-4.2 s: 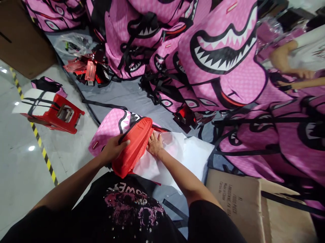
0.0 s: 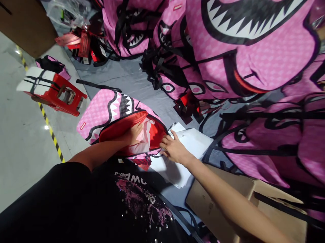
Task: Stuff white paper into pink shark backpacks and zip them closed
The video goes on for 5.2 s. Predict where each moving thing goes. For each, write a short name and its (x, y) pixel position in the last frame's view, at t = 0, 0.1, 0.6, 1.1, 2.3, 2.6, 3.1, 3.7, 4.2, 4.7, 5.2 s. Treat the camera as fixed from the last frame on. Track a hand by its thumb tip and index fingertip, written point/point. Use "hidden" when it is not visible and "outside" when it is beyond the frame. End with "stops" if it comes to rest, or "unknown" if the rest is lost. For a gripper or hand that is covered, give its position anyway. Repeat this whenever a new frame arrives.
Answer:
pink shark backpack with red lining: (121, 125) (120, 124) (121, 124) (121, 125) (122, 125) (125, 125) (124, 134) (126, 127) (126, 125) stops
white paper sheet: (142, 137) (141, 137) (145, 137) (146, 136) (148, 136) (149, 135) hidden hidden hidden hidden hidden
left hand: (141, 142)/(143, 128) (142, 141)/(144, 128) (146, 150)/(152, 138) (147, 148)/(153, 138) (146, 151)/(151, 142) (147, 150)/(153, 140) (97, 139)/(93, 129) (121, 143)/(128, 136) (132, 143)/(133, 144) stops
right hand: (157, 149)/(159, 147) (163, 148)/(162, 149) (160, 151)/(159, 153) (159, 153)/(156, 155) (159, 152)/(156, 153) (160, 152)/(155, 152) (154, 160)/(159, 150) (130, 152)/(140, 150) (133, 149)/(138, 149) (132, 149)/(135, 148) (134, 151)/(135, 148)

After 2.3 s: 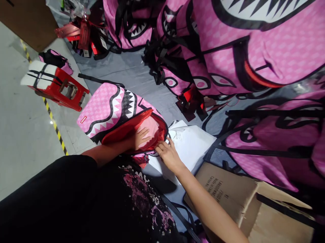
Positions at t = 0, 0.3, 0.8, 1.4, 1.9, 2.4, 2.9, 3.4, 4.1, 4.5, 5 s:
pink shark backpack with red lining: (122, 120) (124, 121) (122, 129) (126, 123) (125, 120) (125, 120) (125, 120) (125, 120) (125, 122) (121, 117) (122, 121)
left hand: (146, 148)/(151, 138) (147, 147)/(154, 136) (95, 133)/(91, 123) (120, 138)/(127, 131) (131, 139)/(133, 139) (132, 141)/(132, 140) (132, 139)/(132, 140) (126, 134)/(135, 125) (124, 134)/(132, 126) (122, 132)/(130, 125) (117, 132)/(127, 129)
right hand: (158, 149)/(155, 150) (159, 149)/(154, 149) (152, 157)/(158, 147) (128, 148)/(139, 146) (132, 145)/(137, 145) (131, 145)/(134, 144) (132, 147)/(134, 144) (134, 148)/(135, 149) (119, 155)/(123, 152) (127, 159)/(130, 155) (160, 160)/(165, 157)

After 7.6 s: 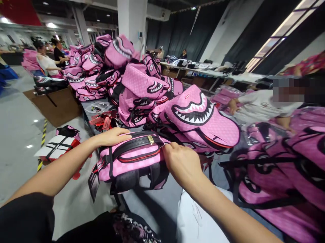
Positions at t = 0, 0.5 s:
right hand: (167, 147)/(166, 152) (142, 157)/(145, 162)

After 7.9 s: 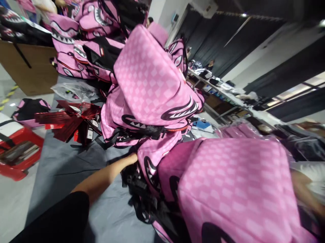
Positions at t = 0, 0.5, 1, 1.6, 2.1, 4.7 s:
pink shark backpack with red lining: hidden hidden outside outside (2, 198) hidden

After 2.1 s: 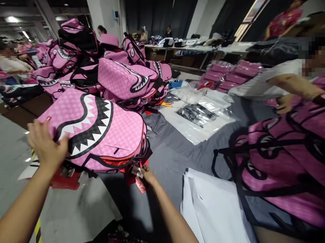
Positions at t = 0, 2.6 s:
pink shark backpack with red lining: (94, 130) outside
stack of pink shark backpacks: (94, 152) (171, 216)
left hand: (73, 136)/(52, 123) outside

